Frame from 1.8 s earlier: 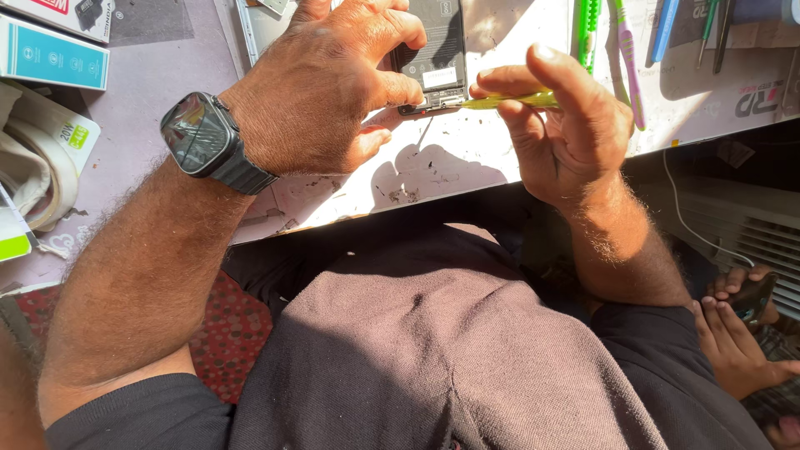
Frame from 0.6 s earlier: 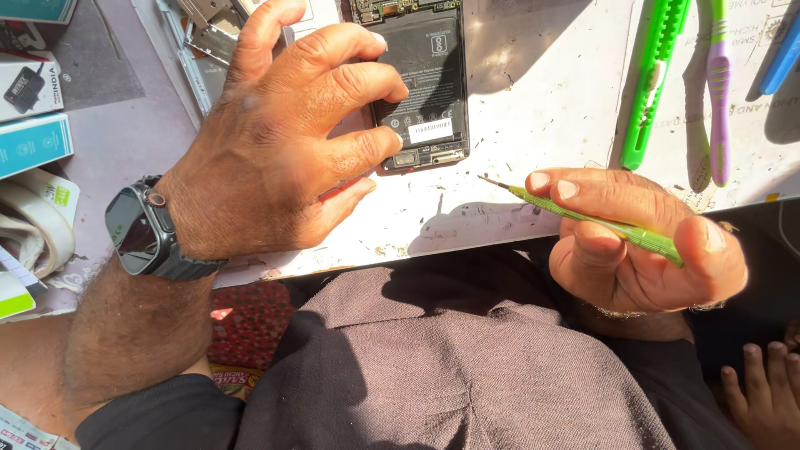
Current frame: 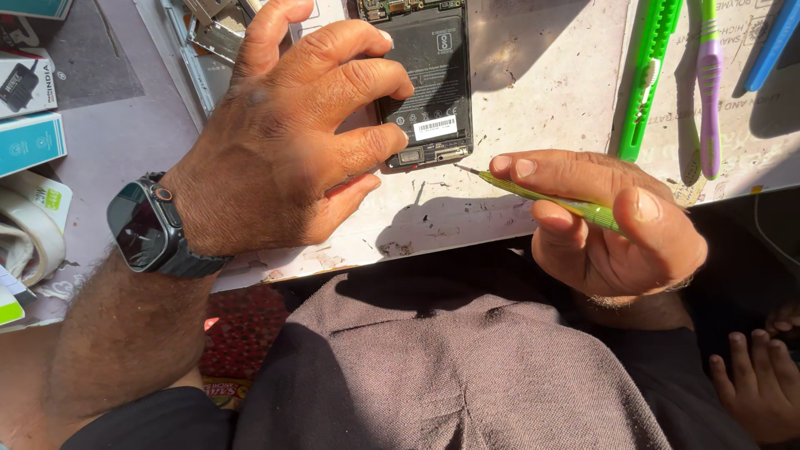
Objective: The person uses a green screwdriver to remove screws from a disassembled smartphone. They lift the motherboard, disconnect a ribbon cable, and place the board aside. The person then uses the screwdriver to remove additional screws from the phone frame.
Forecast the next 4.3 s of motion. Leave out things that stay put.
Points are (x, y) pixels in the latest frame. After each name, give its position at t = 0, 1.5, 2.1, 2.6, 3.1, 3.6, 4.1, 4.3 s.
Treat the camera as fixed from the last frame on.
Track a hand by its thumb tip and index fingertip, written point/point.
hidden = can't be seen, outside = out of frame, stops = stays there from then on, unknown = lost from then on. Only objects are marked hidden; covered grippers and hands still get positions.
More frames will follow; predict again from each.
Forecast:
green precision screwdriver: (556, 200) (453, 220) (460, 208) (455, 222) (454, 211) (455, 237) (465, 216) (469, 213)
left hand: (372, 179)/(390, 149) (370, 199)/(387, 159) (364, 186)/(374, 159) (367, 180)/(371, 158) stops
right hand: (614, 180)/(534, 180) (460, 211)/(470, 205) (457, 198)/(487, 191) (462, 210)/(464, 204) (443, 202)/(461, 181) (449, 214)/(456, 214) (450, 202)/(477, 188) (452, 208)/(483, 187)

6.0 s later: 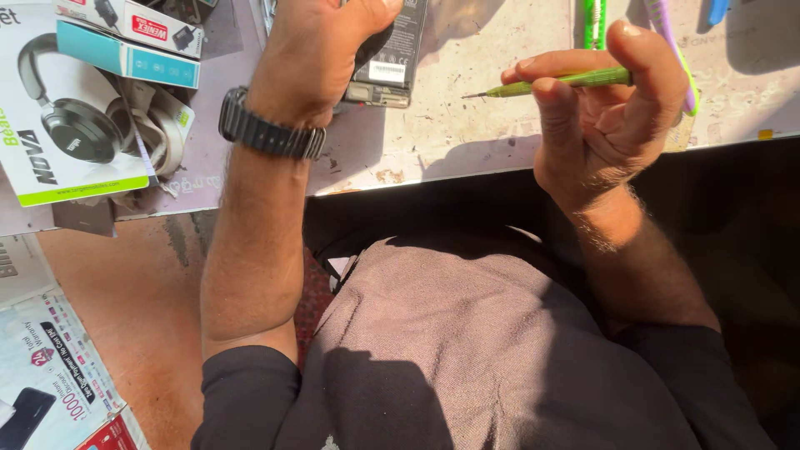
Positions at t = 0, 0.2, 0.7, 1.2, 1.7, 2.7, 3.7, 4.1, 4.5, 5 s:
green precision screwdriver: (556, 82) (540, 80) (529, 65) (546, 66) (554, 73) (559, 72) (559, 43) (569, 37) (563, 39) (525, 37)
opened smartphone with black battery: hidden (317, 65) (276, 63) (323, 55) (327, 52) (339, 45) (418, 65) (411, 63) stops
right hand: (544, 88)/(617, 37) (536, 91)/(599, 41) (527, 96)/(577, 42) (530, 92)/(584, 36) (540, 94)/(598, 37) (556, 86)/(624, 24) (572, 47)/outside (586, 39)/outside (578, 38)/(640, 0) (534, 61)/(550, 69)

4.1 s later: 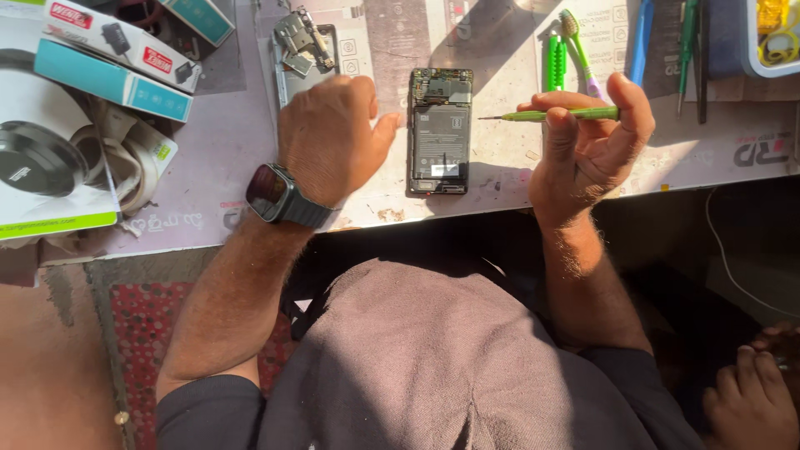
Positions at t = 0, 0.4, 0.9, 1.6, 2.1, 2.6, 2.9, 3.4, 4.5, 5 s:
green precision screwdriver: (554, 115) (545, 115) (512, 109) (536, 120) (554, 129) stops
opened smartphone with black battery: (439, 131) (439, 131) (439, 131) (422, 125) (423, 121) (404, 101) (414, 88) (420, 74) (411, 77) (411, 79)
left hand: (393, 121)/(362, 120) (358, 94)/(346, 70) (423, 147)/(402, 118) (427, 190)/(411, 155) (421, 174)/(391, 138) (406, 95)/(414, 71) (409, 82)/(421, 57) (414, 82)/(428, 55) (411, 72)/(417, 65) (411, 76)/(418, 63)
right hand: (563, 117)/(618, 80) (553, 115)/(599, 93) (514, 127)/(530, 135) (438, 95)/(450, 58) (443, 99)/(451, 50) (433, 80)/(441, 14) (440, 81)/(452, 7) (440, 66)/(455, 0) (437, 71)/(447, 18) (446, 80)/(445, 10)

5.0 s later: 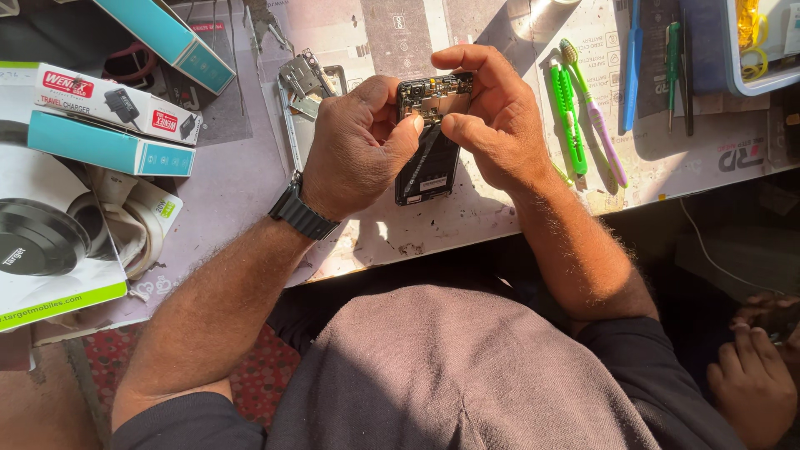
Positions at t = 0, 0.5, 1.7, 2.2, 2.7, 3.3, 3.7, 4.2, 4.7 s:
left hand: (415, 120)/(421, 107) (415, 122)/(422, 111) (410, 120)/(420, 110) (408, 112)/(419, 104) (410, 113)/(419, 107) (417, 118)/(424, 108) (417, 120)/(423, 113) (424, 125)/(414, 125) (420, 123)/(413, 119)
right hand: (451, 124)/(443, 56) (444, 117)/(442, 63) (443, 118)/(442, 70) (443, 117)/(443, 67) (447, 117)/(441, 78) (451, 120)/(445, 87) (443, 119)/(440, 77) (442, 121)/(438, 85) (439, 120)/(439, 77)

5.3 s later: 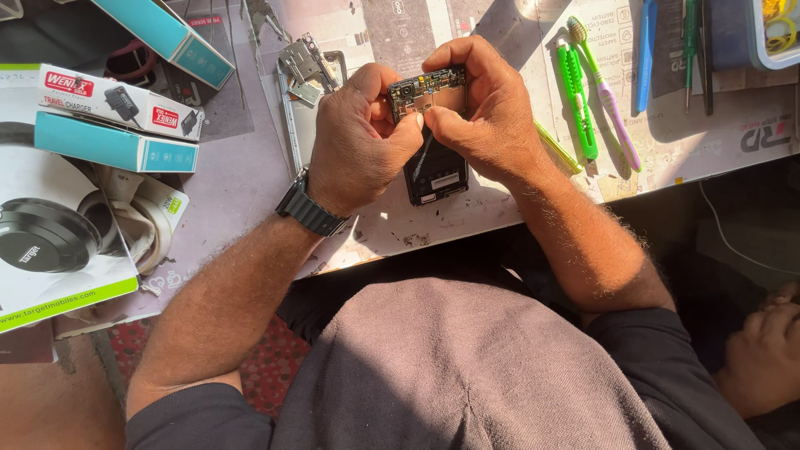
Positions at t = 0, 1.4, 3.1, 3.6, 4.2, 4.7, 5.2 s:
opened smartphone with black battery: (432, 135) (424, 126) (424, 154) stops
metal motherboard cover plate: (306, 60) (306, 60) (320, 71) (338, 42) (338, 46) (367, 3) (425, 67)
left hand: (414, 115)/(405, 104) (399, 109)/(406, 77) (282, 36)/(275, 24) unknown
right hand: (435, 113)/(431, 66) (440, 102)/(445, 40) (436, 91)/(453, 62) (320, 60)/(333, 22) (320, 43)/(321, 29) (358, 13)/outside (438, 74)/(438, 64)

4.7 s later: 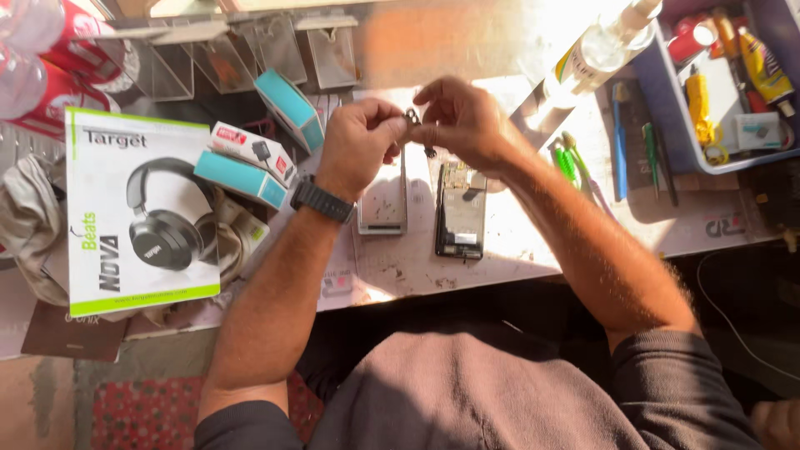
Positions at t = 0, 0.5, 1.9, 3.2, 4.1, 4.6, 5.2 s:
green precision screwdriver: hidden hidden hidden (525, 218) (506, 122) (514, 125) (503, 154)
metal motherboard cover plate: (418, 127) (454, 167) (452, 191) stops
left hand: (403, 116)/(406, 118) (432, 156)/(430, 170) (441, 207)/(436, 198) (445, 234)/(445, 197) (433, 188)/(430, 160) (427, 173)/(422, 165) (448, 182)/(440, 175)
right hand: (412, 133)/(418, 101) (462, 173)/(462, 166) (461, 190)/(457, 190) (533, 225)/(544, 227) (511, 115)/(522, 97) (512, 120)/(533, 93) (504, 158)/(537, 125)

